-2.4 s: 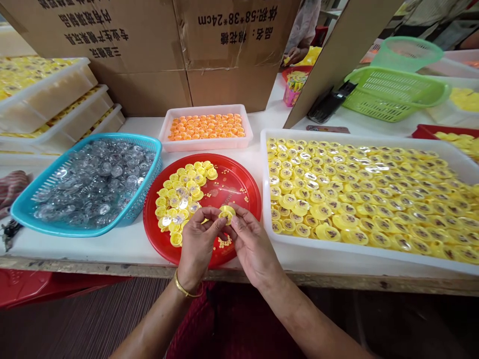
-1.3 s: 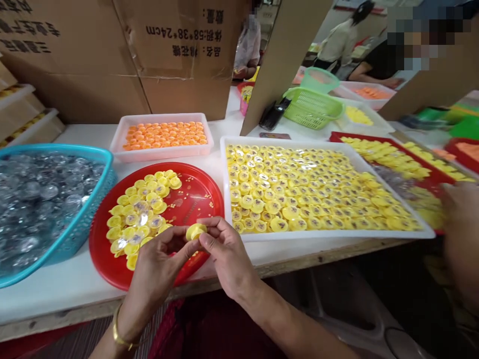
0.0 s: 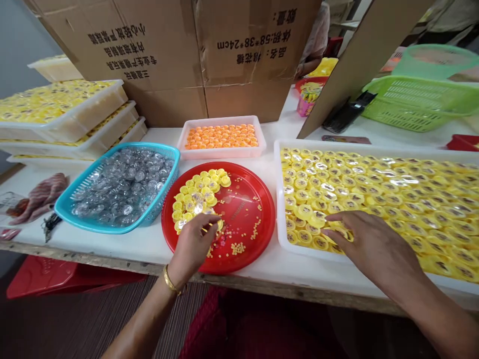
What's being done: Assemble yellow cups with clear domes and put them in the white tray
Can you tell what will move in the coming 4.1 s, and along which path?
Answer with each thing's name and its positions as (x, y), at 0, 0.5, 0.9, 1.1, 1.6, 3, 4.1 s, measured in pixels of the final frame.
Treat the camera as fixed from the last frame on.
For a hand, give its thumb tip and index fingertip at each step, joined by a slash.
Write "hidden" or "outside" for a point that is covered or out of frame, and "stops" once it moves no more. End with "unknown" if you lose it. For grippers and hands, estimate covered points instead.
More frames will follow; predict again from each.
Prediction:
yellow plastic cup: (218, 224) (216, 223) (229, 223) (238, 227) (243, 226) (238, 227) (249, 223)
left hand: (216, 224)/(222, 221) (208, 213)/(209, 217) (210, 211)/(210, 213) (231, 225)/(230, 221) (227, 233)/(228, 235) (200, 220)/(203, 223) (232, 210)/(232, 215)
right hand: (327, 224)/(329, 222) (220, 232)/(217, 222) (227, 227)/(230, 222) (237, 230)/(239, 225) (244, 229)/(243, 220) (237, 228)/(238, 221) (244, 225)/(248, 215)

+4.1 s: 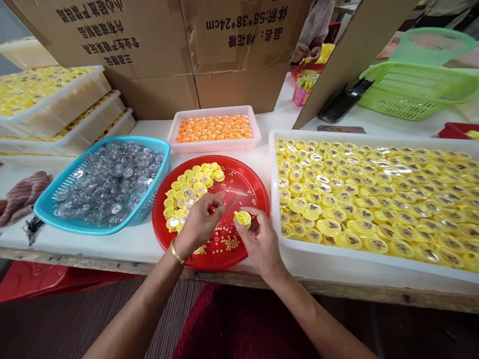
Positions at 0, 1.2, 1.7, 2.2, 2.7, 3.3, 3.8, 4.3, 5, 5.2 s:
yellow plastic cup: (242, 218) (238, 218) (229, 223) (230, 220) (231, 221) (233, 223) (230, 230) (256, 235) (294, 207) (289, 213)
clear plastic dome: hidden (219, 224) (227, 222) (230, 218) (231, 218) (233, 220) (230, 227) (256, 233) (294, 206) (289, 212)
left hand: (225, 206)/(226, 211) (220, 220)/(220, 221) (224, 220)/(219, 220) (233, 223)/(226, 222) (231, 227)/(227, 226) (233, 228)/(226, 211) (236, 230)/(231, 230) (254, 242)/(249, 226) (240, 242)/(240, 236) (239, 244)/(240, 239)
right hand: (238, 221)/(242, 210) (232, 221)/(235, 211) (229, 230)/(227, 214) (230, 226)/(233, 220) (232, 226)/(235, 223) (234, 227)/(237, 211) (236, 229)/(231, 224) (263, 228)/(255, 222) (292, 211)/(289, 209) (289, 217)/(288, 206)

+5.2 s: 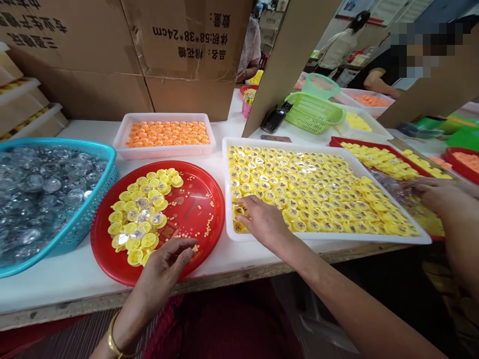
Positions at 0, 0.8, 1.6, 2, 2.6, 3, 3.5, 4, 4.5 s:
yellow plastic cup: (135, 257) (135, 257) (146, 259) (182, 232) (185, 229) (179, 226) (178, 229) (182, 227) (172, 231)
left hand: (193, 247)/(196, 243) (157, 220)/(157, 223) (136, 225)/(134, 238) (165, 243)/(157, 256) (171, 239)/(181, 231) (168, 237)/(176, 233) (169, 241)/(185, 229) (165, 240)/(179, 235) (170, 228)/(176, 221)
right hand: (239, 214)/(238, 204) (218, 209)/(218, 202) (154, 261)/(154, 249) (193, 235)/(192, 227) (193, 230)/(189, 222) (185, 228)/(191, 219) (183, 231)/(187, 222) (182, 230)/(190, 219) (179, 231)/(183, 219)

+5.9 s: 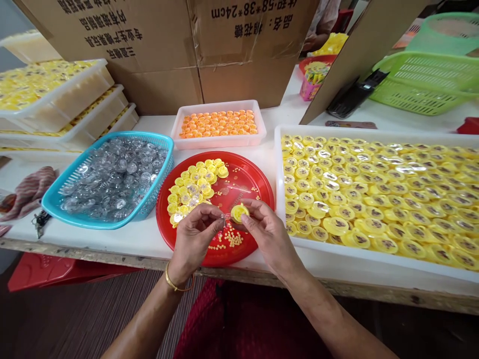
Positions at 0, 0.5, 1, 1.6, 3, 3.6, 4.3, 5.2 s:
yellow plastic cup: (239, 212) (241, 214) (237, 215) (238, 217) (240, 217) (247, 231) (309, 213) hidden
clear plastic dome: (224, 219) (218, 209) (225, 211) (237, 215) (240, 214) (247, 230) (309, 212) hidden
left hand: (226, 220)/(221, 216) (216, 211)/(213, 205) (223, 212)/(216, 211) (236, 223)/(228, 224) (240, 219)/(239, 217) (239, 231)/(240, 235) (235, 231)/(230, 236) (207, 207)/(207, 209)
right hand: (242, 212)/(241, 202) (246, 211)/(243, 203) (240, 214)/(239, 204) (235, 222)/(237, 208) (242, 217)/(243, 210) (255, 227)/(249, 216) (308, 216)/(302, 211) (274, 215)/(273, 212)

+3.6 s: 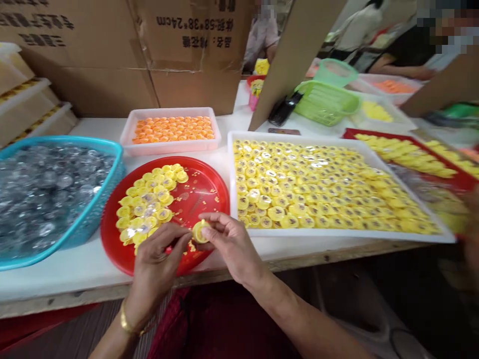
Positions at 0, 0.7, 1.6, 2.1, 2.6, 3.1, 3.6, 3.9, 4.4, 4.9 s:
yellow plastic cup: (201, 231) (258, 206) hidden hidden hidden hidden hidden hidden hidden hidden
yellow plastic cup: (165, 214) (165, 214) (165, 214) (165, 214) (166, 213) (191, 212) (195, 213) (198, 214) (198, 220) (193, 215)
clear plastic dome: (201, 230) (258, 205) hidden hidden hidden hidden hidden hidden hidden hidden
left hand: (193, 233)/(195, 237) (191, 234)/(189, 240) (166, 214)/(166, 217) (164, 209)/(166, 207) (145, 202)/(146, 203) (176, 241)/(183, 244) (201, 237)/(209, 234) (192, 234)/(198, 237) (192, 214)/(197, 219) (178, 214)/(189, 211)
right hand: (206, 226)/(204, 216) (258, 209)/(252, 205) (224, 213)/(225, 209) (172, 219)/(174, 210) (172, 217)/(173, 208) (194, 214)/(198, 207) (200, 216)/(201, 207) (203, 217)/(200, 205) (198, 222)/(194, 217) (193, 220)/(194, 211)

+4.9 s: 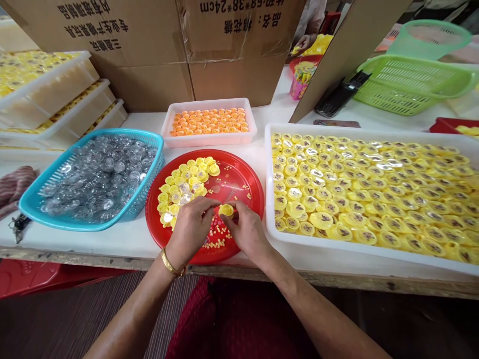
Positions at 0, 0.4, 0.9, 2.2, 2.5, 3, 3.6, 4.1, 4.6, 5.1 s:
clear plastic dome: hidden hidden hidden hidden hidden hidden (224, 215) (218, 215) (216, 213) (228, 202)
left hand: (211, 206)/(221, 205) (229, 229)/(232, 229) (219, 214)/(224, 216) (212, 226)/(218, 224) (213, 217)/(217, 214) (210, 206)/(215, 204) (225, 214)/(221, 200) (218, 215)/(213, 213) (216, 210)/(212, 208) (228, 205)/(223, 203)

